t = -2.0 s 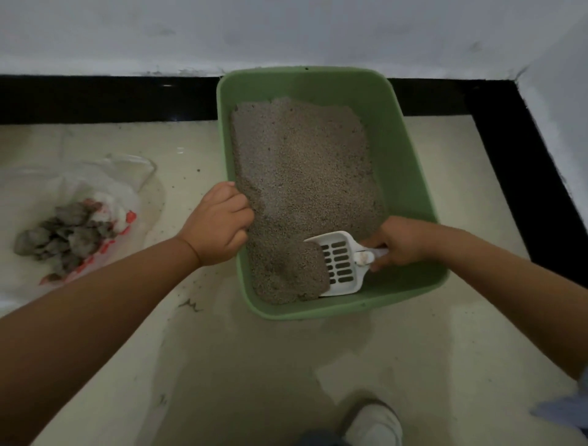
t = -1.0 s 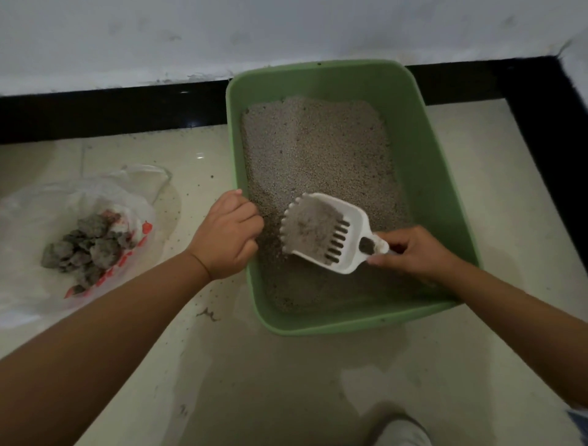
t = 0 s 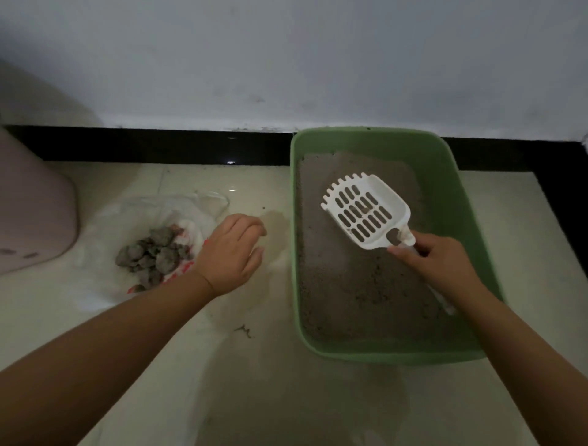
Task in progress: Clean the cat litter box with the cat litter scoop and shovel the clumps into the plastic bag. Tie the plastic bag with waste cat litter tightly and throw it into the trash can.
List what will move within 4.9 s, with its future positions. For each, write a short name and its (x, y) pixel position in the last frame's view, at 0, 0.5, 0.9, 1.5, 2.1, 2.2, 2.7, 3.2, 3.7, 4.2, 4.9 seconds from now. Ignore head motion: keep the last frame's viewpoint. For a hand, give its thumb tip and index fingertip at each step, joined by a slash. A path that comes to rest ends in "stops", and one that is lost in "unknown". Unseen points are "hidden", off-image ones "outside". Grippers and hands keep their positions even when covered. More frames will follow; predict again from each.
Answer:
white slotted litter scoop: (372, 215) (102, 254) (87, 257) (335, 242) (379, 300) (341, 299) hidden hidden hidden hidden hidden
translucent plastic bag with red print: (147, 253) (163, 260) (161, 255) (145, 254) (145, 254) (145, 254) (146, 256) (117, 273) (80, 273) (73, 257) (18, 260)
left hand: (258, 243)/(257, 233) (102, 287)/(75, 282) (90, 275)/(73, 260) (254, 260)/(257, 254) (296, 277)/(284, 277) (263, 249)/(258, 243) (97, 292)/(83, 301) (88, 312)/(103, 313) (52, 275)/(26, 277) outside outside
right hand: (390, 243)/(388, 227) (230, 289)/(208, 257) (232, 271)/(210, 254) (371, 265)/(379, 247) (372, 284)/(393, 266) (328, 255)/(345, 244) (201, 190)/(217, 205) (165, 202)/(154, 205) (172, 118)/(174, 136) (127, 154)/(164, 132) (76, 79)/(60, 112)

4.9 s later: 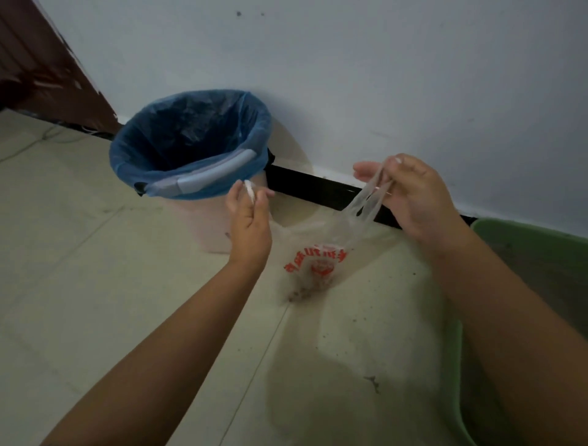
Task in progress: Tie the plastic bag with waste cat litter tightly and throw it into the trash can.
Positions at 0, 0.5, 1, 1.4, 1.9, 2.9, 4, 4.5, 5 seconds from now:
translucent plastic bag with red print: (314, 260) (332, 264) (317, 286) (321, 276) (330, 279) (320, 292) (331, 296) (330, 299) (329, 287)
left hand: (258, 189)/(273, 184) (270, 181)/(264, 197) (307, 290)/(283, 239) (303, 232)/(315, 242) (303, 238)/(302, 234) (319, 248)/(333, 262) (330, 273)/(327, 280) (335, 290)/(332, 298) (324, 245)/(323, 248)
right hand: (377, 161)/(378, 182) (417, 156)/(410, 166) (324, 282)/(338, 231) (360, 229)/(337, 256) (370, 252)/(372, 231) (331, 266)/(333, 280) (360, 279)/(353, 273) (352, 278)/(348, 283) (351, 259)/(350, 244)

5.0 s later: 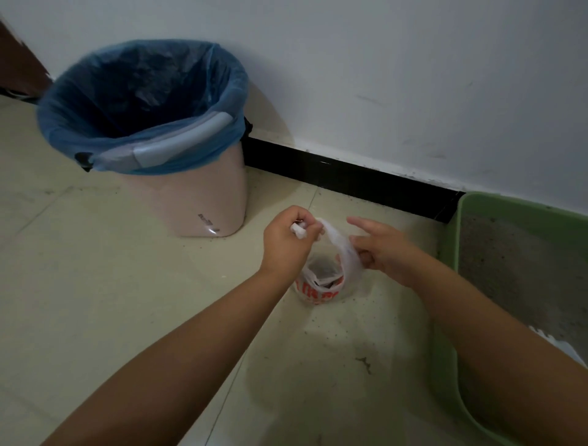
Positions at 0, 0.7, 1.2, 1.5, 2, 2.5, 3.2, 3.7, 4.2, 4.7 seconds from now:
translucent plastic bag with red print: (323, 271) (320, 271) (315, 278) (318, 279) (329, 286) (330, 288) (329, 282) (332, 287) (336, 288) (335, 293)
left hand: (315, 224)/(317, 228) (285, 221)/(289, 225) (262, 270)/(266, 263) (280, 241)/(279, 253) (326, 239)/(325, 247) (347, 242)/(333, 266) (315, 271)/(324, 272) (323, 261)/(322, 269) (316, 265)/(329, 256) (315, 270)/(317, 265)
right hand: (344, 239)/(340, 222) (365, 194)/(356, 189) (341, 257)/(352, 274) (346, 273)/(352, 277) (391, 224)/(386, 230) (376, 231)/(366, 226) (357, 307)/(370, 327) (334, 269)/(334, 275) (342, 278)/(352, 291) (341, 282)/(343, 293)

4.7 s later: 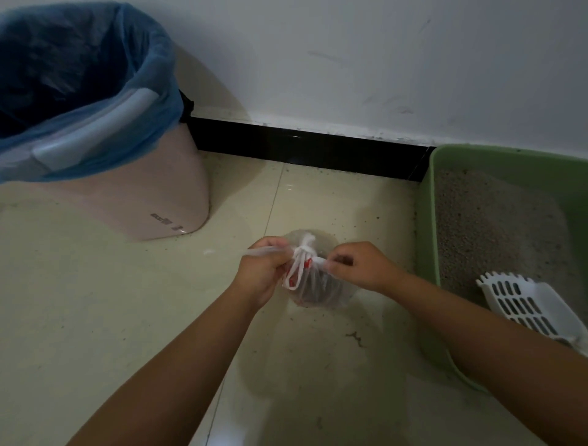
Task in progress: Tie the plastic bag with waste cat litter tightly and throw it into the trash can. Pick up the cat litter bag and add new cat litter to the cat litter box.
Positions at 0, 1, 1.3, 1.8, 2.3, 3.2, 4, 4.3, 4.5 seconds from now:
translucent plastic bag with red print: (314, 274) (304, 291) (304, 277) (171, 41) outside hidden hidden hidden hidden
left hand: (290, 254)/(291, 249) (271, 300)/(272, 292) (275, 261)/(280, 257) outside outside (8, 123)/(9, 109) unknown
right hand: (319, 262)/(323, 273) (308, 297)/(312, 282) (310, 259)/(315, 260) outside (55, 74)/(82, 42) (56, 91)/(120, 107) unknown

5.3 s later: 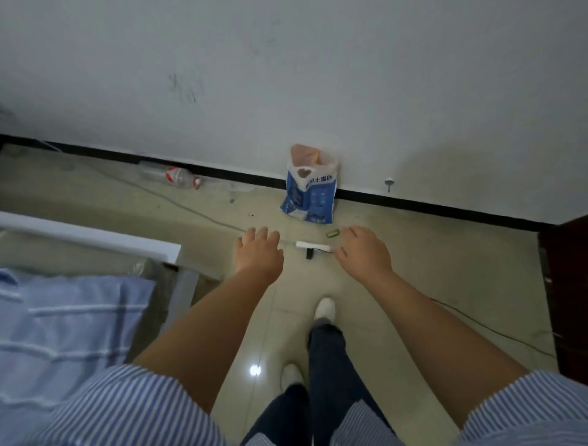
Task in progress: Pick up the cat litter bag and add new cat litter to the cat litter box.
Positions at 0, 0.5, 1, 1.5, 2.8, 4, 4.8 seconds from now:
orange and blue cat litter bag: (311, 186) (311, 186) (310, 188) (307, 204) outside outside outside
left hand: (280, 245)/(275, 228) (298, 152)/(301, 142) (309, 174)/(321, 161) (307, 186)/(304, 186) outside unknown
right hand: (337, 243)/(341, 230) (335, 157)/(338, 153) (334, 174)/(333, 170) (331, 201)/(330, 198) outside unknown

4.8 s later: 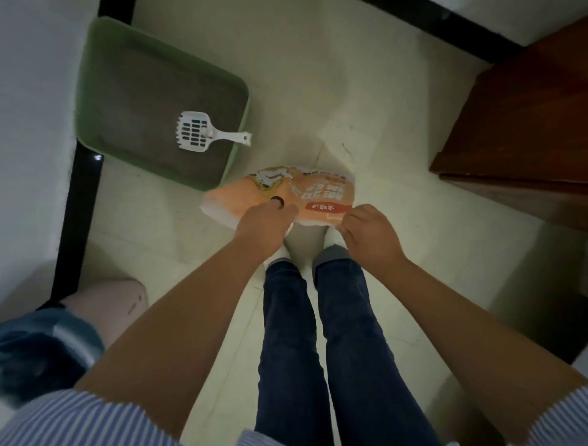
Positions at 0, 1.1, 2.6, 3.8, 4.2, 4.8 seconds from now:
orange and blue cat litter bag: (289, 196) (230, 174) (178, 187) (168, 173) (155, 182) (130, 186)
left hand: (277, 223)/(284, 217) (193, 192)/(204, 185) (158, 265)/(189, 256) (92, 155)/(114, 136) (106, 164)/(134, 145) (145, 216)/(167, 214)
right hand: (345, 249)/(346, 247) (267, 219)/(264, 208) (334, 232)/(325, 221) (242, 243)/(268, 239) (207, 255)/(237, 251) (194, 280)/(229, 273)

